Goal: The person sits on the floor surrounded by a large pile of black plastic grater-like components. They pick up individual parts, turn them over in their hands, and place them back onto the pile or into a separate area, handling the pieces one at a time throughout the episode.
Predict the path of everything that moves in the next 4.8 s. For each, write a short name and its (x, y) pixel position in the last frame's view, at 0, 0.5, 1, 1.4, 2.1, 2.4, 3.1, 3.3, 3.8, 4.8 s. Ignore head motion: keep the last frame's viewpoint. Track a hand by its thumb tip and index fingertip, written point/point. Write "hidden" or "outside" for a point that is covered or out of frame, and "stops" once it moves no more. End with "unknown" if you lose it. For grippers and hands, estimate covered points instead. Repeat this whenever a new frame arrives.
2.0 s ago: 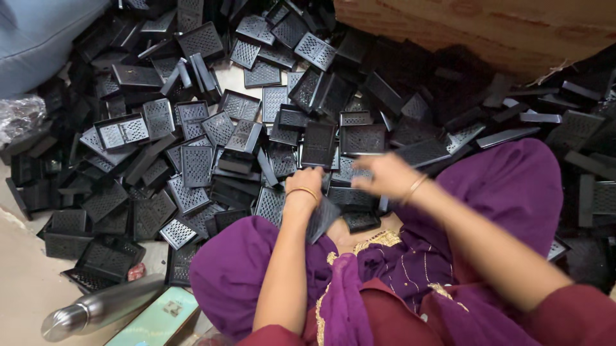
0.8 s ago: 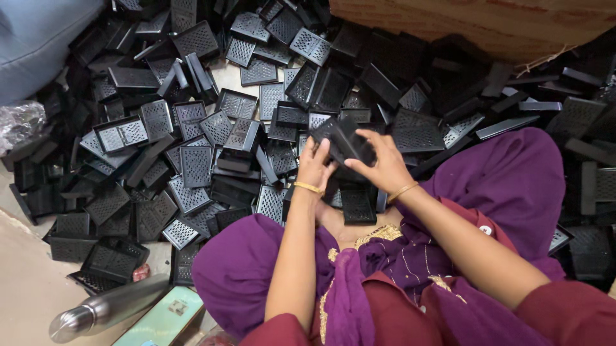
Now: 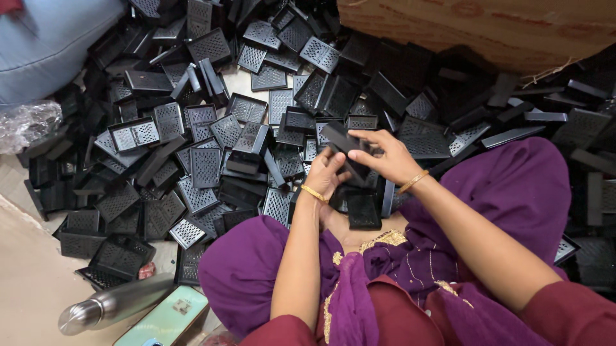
black plastic grater plate: (350, 165) (333, 152) hidden hidden hidden hidden hidden hidden hidden hidden
black plastic grater tray: hidden hidden hidden hidden hidden hidden (417, 140) (417, 140) (417, 140) (384, 137)
left hand: (339, 153)/(342, 144) (318, 144)/(333, 145) (348, 194)/(345, 192) (347, 255)/(332, 224) (443, 245)/(435, 234) (410, 217)/(399, 206) (401, 215)/(378, 213) (410, 250)/(387, 245) (290, 136)/(285, 132) (327, 143)/(327, 124)
right hand: (354, 156)/(353, 132) (350, 173)/(351, 142) (462, 51)/(468, 69) (420, 223)/(412, 215) (457, 216)/(456, 214) (414, 219)/(411, 216) (512, 182)/(521, 174) (498, 196)/(508, 184) (361, 160)/(355, 143) (395, 129)/(388, 116)

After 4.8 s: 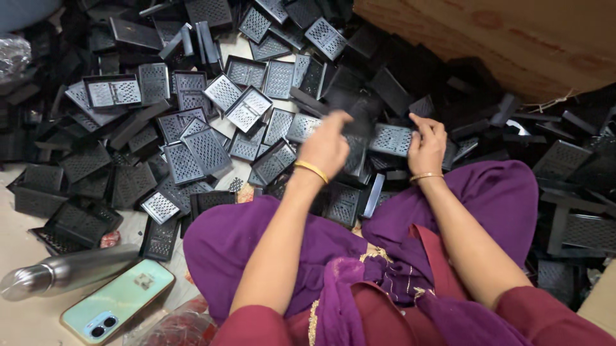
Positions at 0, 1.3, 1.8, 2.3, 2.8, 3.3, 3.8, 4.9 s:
black plastic grater plate: hidden (286, 77) (312, 134) (314, 127) (315, 127) (338, 133) hidden hidden
black plastic grater tray: (393, 139) (396, 153) (325, 123) (320, 118) (322, 121) (341, 125) hidden hidden
left hand: (342, 137)/(346, 115) (277, 90)/(264, 72) (297, 117)/(292, 104) (287, 113)/(305, 99) (296, 107)/(310, 92) (316, 110)/(330, 112) (269, 117)/(265, 101) (294, 132)/(289, 103)
right hand: (416, 134)/(412, 118) (396, 171)/(399, 131) (326, 154)/(336, 118) (322, 146)/(328, 118) (328, 145)/(332, 117) (352, 152)/(360, 131) unknown

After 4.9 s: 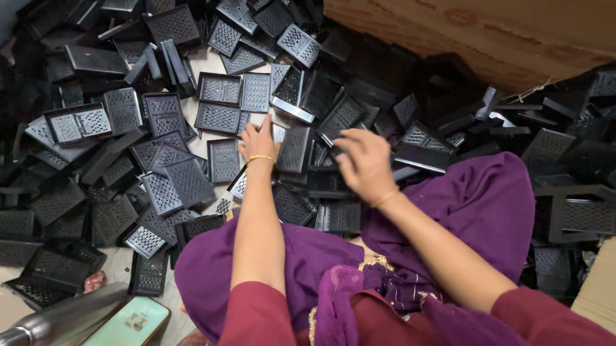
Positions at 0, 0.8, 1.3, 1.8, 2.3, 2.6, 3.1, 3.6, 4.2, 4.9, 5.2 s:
black plastic grater plate: (294, 149) (319, 144) (329, 144) (329, 139) (323, 139) (328, 146) (332, 143) hidden hidden hidden hidden
black plastic grater tray: (334, 146) (345, 136) (346, 117) (328, 120) (327, 135) (332, 143) (335, 137) hidden hidden hidden hidden
black plastic grater plate: hidden hidden hidden hidden hidden hidden hidden hidden hidden (310, 129) (304, 146)
black plastic grater tray: hidden hidden hidden hidden hidden hidden hidden hidden hidden (346, 111) (316, 153)
left hand: (276, 144)/(267, 114) (294, 117)/(324, 113) (312, 118)/(327, 118) (317, 122)/(330, 120) (305, 120)/(318, 118) (312, 125)/(321, 114) (309, 121)/(321, 118) (274, 132)/(264, 129) (252, 133)/(228, 106) (287, 130)/(287, 103) (286, 119)/(297, 107)
right hand: (346, 157)/(342, 142) (365, 129)/(366, 123) (335, 136)/(362, 107) (343, 138)/(338, 115) (344, 154)/(337, 129) (348, 157)/(338, 136) (343, 162)/(348, 139) (395, 110)/(388, 91) (318, 177)/(319, 158) (346, 125)/(355, 109) (310, 183)/(321, 138)

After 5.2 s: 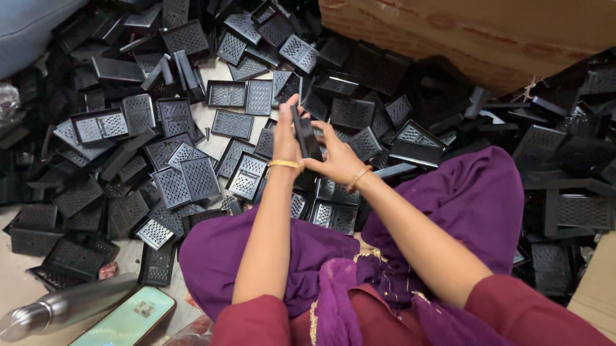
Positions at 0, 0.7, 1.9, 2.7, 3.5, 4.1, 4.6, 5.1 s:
black plastic grater plate: (299, 133) (304, 117) (400, 15) hidden hidden hidden hidden hidden
black plastic grater tray: (310, 137) (306, 113) (402, 13) hidden hidden hidden hidden hidden
black plastic grater plate: (232, 124) (232, 124) (232, 124) (240, 128) (320, 119) (329, 124) (316, 116) (379, 27)
black plastic grater tray: hidden hidden hidden hidden (337, 103) (325, 110) (316, 109) (374, 23)
left hand: (282, 107)/(293, 97) (286, 108)/(306, 106) (269, 112)/(269, 108) (240, 135)/(244, 103) (319, 122)/(319, 111) (323, 126)/(326, 115) (307, 111)/(319, 114) (306, 120)/(309, 121)
right hand: (304, 165)/(314, 124) (308, 136)/(315, 100) outside/(419, 2) (337, 159)/(340, 127) (342, 109)/(338, 90) (335, 121)/(332, 102) (318, 143)/(326, 107) (411, 10)/(408, 17)

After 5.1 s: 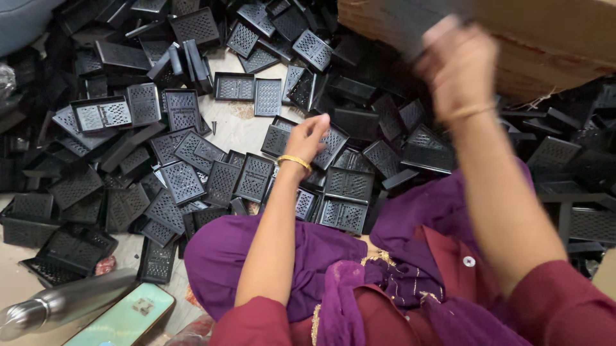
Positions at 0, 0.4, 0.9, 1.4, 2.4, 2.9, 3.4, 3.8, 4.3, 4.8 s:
black plastic grater plate: (268, 97) (268, 97) (264, 105) (287, 137) (330, 133) (332, 133) (449, 31) hidden hidden hidden
black plastic grater tray: hidden hidden (406, 143) (396, 143) (337, 123) (337, 129) (453, 30) hidden hidden hidden
black plastic grater tray: hidden hidden hidden hidden hidden hidden (282, 155) (285, 156) (338, 130) (348, 134)
left hand: (326, 120)/(328, 121) (271, 126)/(267, 101) (267, 113)/(265, 112) (264, 117)/(275, 113) (328, 125)/(327, 108) (316, 117)/(321, 106) (251, 118)/(249, 112) (281, 167)/(283, 135) (331, 148)/(312, 113) (170, 138)/(159, 142)
right hand: (459, 13)/(452, 20) (389, 164)/(386, 132) (403, 152)/(407, 130) (388, 142)/(392, 131) (351, 143)/(348, 115) (349, 158)/(353, 126) (475, 27)/(486, 31) (331, 196)/(325, 156) (343, 184)/(343, 154) (336, 183)/(334, 156)

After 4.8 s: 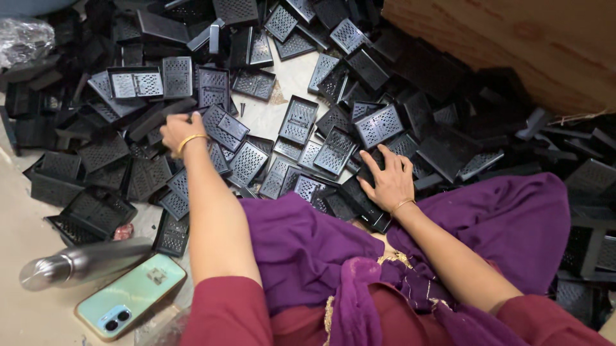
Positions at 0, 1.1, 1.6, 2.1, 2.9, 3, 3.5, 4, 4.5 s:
black plastic grater plate: hidden (292, 102) (341, 140) (344, 142) (530, 35) hidden hidden hidden hidden
black plastic grater tray: hidden (414, 114) (371, 139) (351, 140) (533, 33) hidden hidden hidden hidden
left hand: (197, 116)/(187, 119) (287, 83)/(281, 96) (311, 111)/(342, 107) (307, 113)/(341, 107) (291, 103)/(278, 95) (268, 112)/(255, 101) (265, 128)/(258, 115) (195, 118)/(191, 114) (224, 240)/(215, 227)
right hand: (360, 180)/(362, 152) (426, 129)/(439, 125) (364, 161)/(379, 131) (349, 169)/(356, 137) (550, 43)/(537, 60) (572, 52)/(557, 37) (389, 172)/(395, 142) (397, 170)/(401, 143) (400, 169)/(404, 143)

